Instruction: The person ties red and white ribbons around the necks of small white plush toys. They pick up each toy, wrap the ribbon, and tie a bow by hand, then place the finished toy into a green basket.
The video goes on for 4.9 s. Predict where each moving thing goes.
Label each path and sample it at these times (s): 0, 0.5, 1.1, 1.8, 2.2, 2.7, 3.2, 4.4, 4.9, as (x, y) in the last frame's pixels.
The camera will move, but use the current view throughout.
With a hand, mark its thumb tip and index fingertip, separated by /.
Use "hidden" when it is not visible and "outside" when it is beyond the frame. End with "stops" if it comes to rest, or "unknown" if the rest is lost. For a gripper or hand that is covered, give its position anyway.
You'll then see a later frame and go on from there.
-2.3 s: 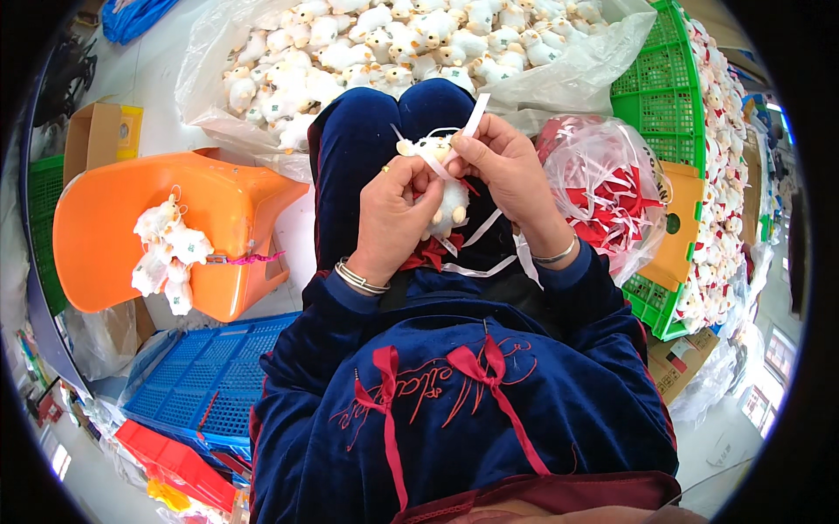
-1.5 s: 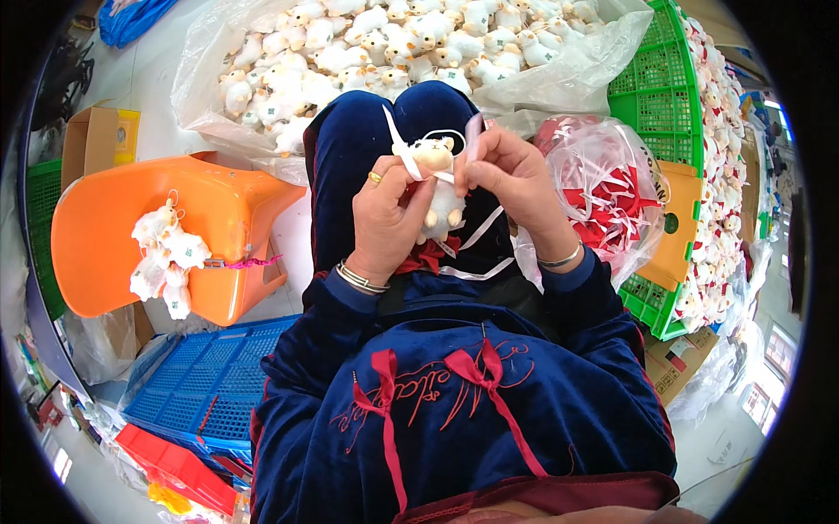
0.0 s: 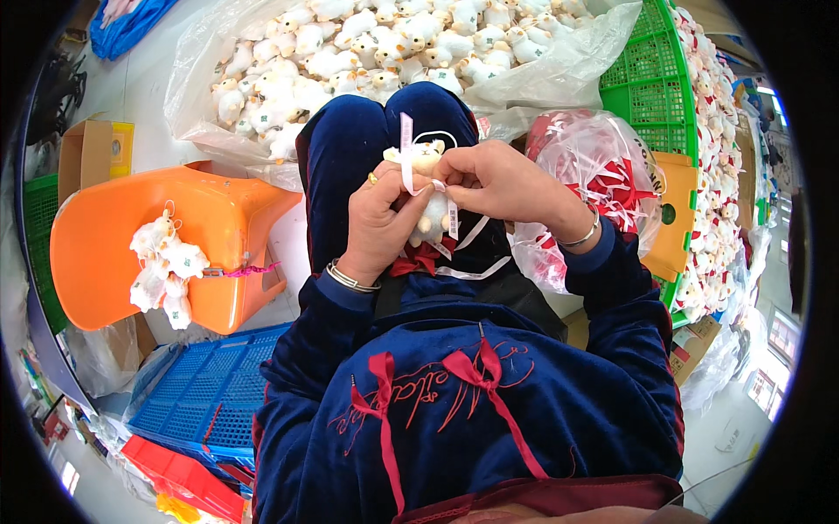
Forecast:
left hand: (429, 190)/(426, 184) (419, 178)/(415, 178) (425, 178)/(421, 175) (422, 174)/(420, 175) (423, 174)/(421, 172) (426, 187)/(423, 181) (427, 193)/(421, 188) (423, 219)/(429, 211) (399, 179)/(421, 206)
right hand: (445, 191)/(443, 184) (445, 201)/(421, 186) (425, 170)/(429, 159) (437, 178)/(438, 176) (432, 181)/(437, 178) (441, 184)/(439, 176) (453, 158)/(455, 174) (429, 186)/(430, 175) (438, 187)/(434, 174)

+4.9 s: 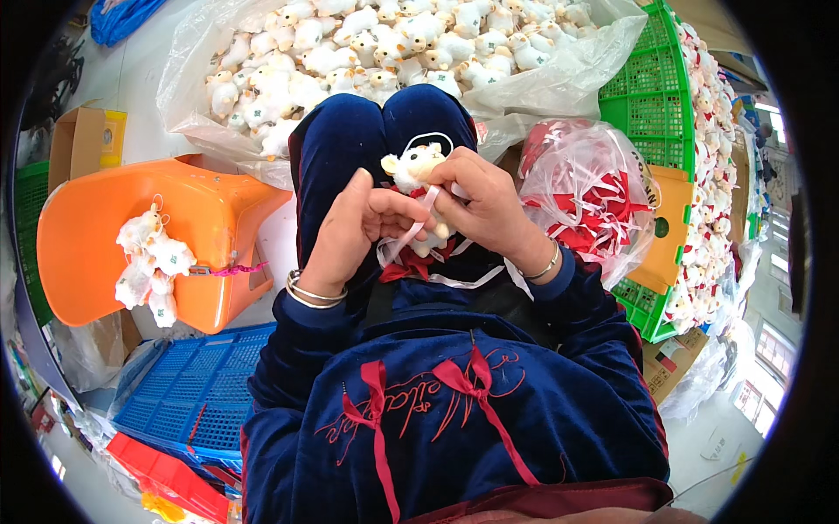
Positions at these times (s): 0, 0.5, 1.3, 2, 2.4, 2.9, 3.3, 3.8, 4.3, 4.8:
small white plush toy: (422, 191) (429, 201) (433, 205) (440, 198) (441, 200) (444, 200) (450, 199) (445, 202) (440, 197) (447, 200)
red and white ribbon: (429, 195) (433, 186) (442, 188) (445, 178) (446, 177) (450, 178) (463, 179) stops
left hand: (396, 184)/(416, 212) (433, 190)/(424, 190) (433, 195)/(433, 196) (442, 186)/(446, 172) (440, 186)/(442, 179) stops
right hand: (434, 194)/(432, 180) (434, 189)/(438, 177) (445, 196)/(448, 189) (453, 174)/(449, 175) (455, 172)/(453, 175) (460, 194)/(465, 196) (482, 179)/(477, 205) (468, 187)/(476, 208) (468, 225)/(472, 222) (500, 170)/(492, 191)

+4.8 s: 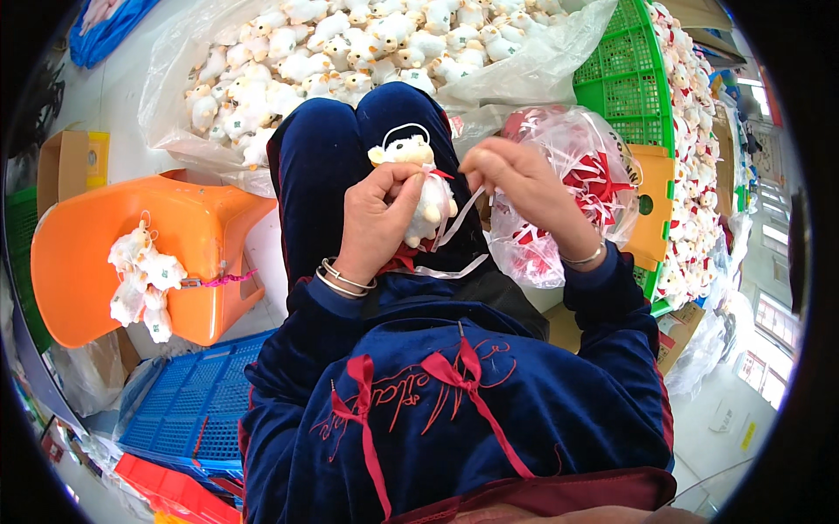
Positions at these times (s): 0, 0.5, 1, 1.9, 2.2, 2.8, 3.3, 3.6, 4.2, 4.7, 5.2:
red and white ribbon: (437, 174) (432, 174) (432, 173) (432, 174) (438, 178) (435, 172) (436, 176) (437, 178) (433, 181) (426, 189) (426, 194)
right hand: (475, 158)/(469, 180) (440, 183)/(435, 183) (438, 169)/(436, 165) (440, 179)/(439, 173) (444, 183)/(443, 181) (438, 178)/(442, 168) (443, 185)/(445, 174) (441, 186)/(443, 177) (437, 189)/(440, 180) (441, 187)/(443, 179) (451, 190)/(443, 182)

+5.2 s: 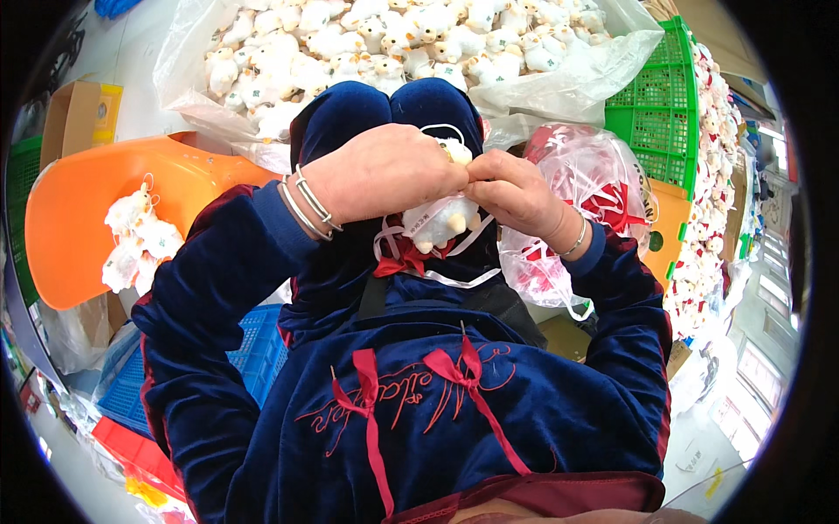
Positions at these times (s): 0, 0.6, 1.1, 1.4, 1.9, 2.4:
red and white ribbon: (448, 200) (447, 201) (456, 192) (455, 192) (454, 195) (447, 183)
left hand: (439, 187)/(442, 181) (440, 192)/(440, 183) (441, 195)/(440, 190) (442, 191)/(450, 178) (441, 194)/(440, 185) (408, 182)/(412, 183)
right hand: (474, 200)/(468, 191) (477, 200)/(469, 190) (461, 199)/(465, 189) (460, 198)/(464, 190) (460, 196)/(460, 186) (491, 184)/(498, 166)

